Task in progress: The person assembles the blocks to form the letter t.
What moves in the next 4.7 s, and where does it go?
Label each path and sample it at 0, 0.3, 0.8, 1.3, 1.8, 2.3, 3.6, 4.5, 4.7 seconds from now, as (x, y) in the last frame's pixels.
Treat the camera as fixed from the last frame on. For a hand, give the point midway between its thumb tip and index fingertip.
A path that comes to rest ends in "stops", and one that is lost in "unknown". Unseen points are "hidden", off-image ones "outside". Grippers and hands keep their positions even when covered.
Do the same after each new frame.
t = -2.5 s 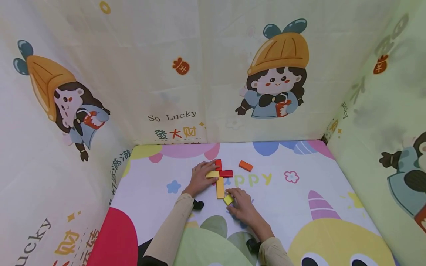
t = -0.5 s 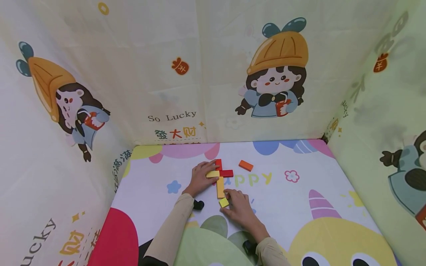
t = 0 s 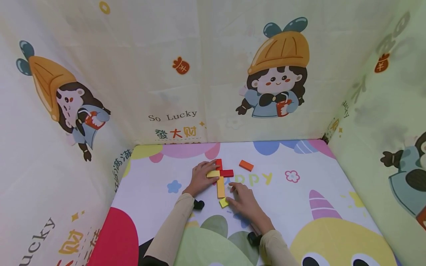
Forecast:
orange-red rectangular block: (246, 166) (246, 166) (246, 166) (246, 166) (246, 167) (245, 173) (243, 181) (241, 190) (240, 193)
right hand: (227, 194) (235, 183) (246, 171) (248, 168) (248, 169) (247, 176) (245, 184) (243, 194) (242, 197)

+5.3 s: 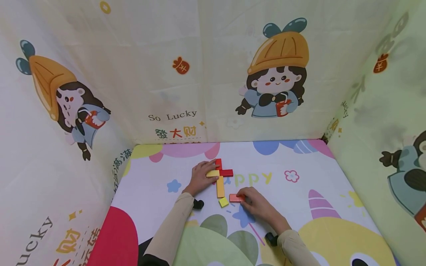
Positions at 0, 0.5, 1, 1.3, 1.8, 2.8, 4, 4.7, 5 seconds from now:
right hand: (238, 202) (238, 204) (238, 204) (238, 204) (238, 204) (239, 203) (226, 204) stops

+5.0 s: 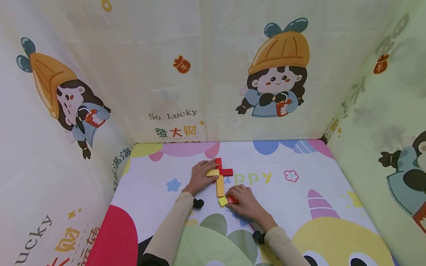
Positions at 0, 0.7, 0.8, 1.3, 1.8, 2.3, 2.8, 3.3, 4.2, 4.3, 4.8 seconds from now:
left hand: (219, 172) (214, 168) (212, 168) (208, 179) (215, 196) (220, 205) (220, 205) (220, 205) (218, 203) (216, 200) (204, 180)
right hand: (226, 204) (226, 203) (226, 203) (228, 202) (229, 203) (229, 203) (229, 203) (229, 202) (232, 199) (233, 197) (233, 183)

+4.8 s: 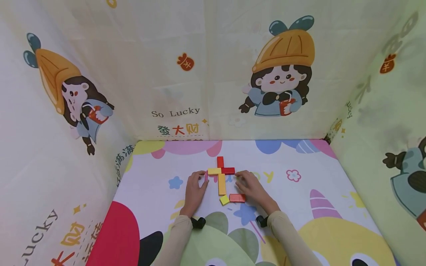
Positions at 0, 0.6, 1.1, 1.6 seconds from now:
right hand: (235, 181) (233, 176) stops

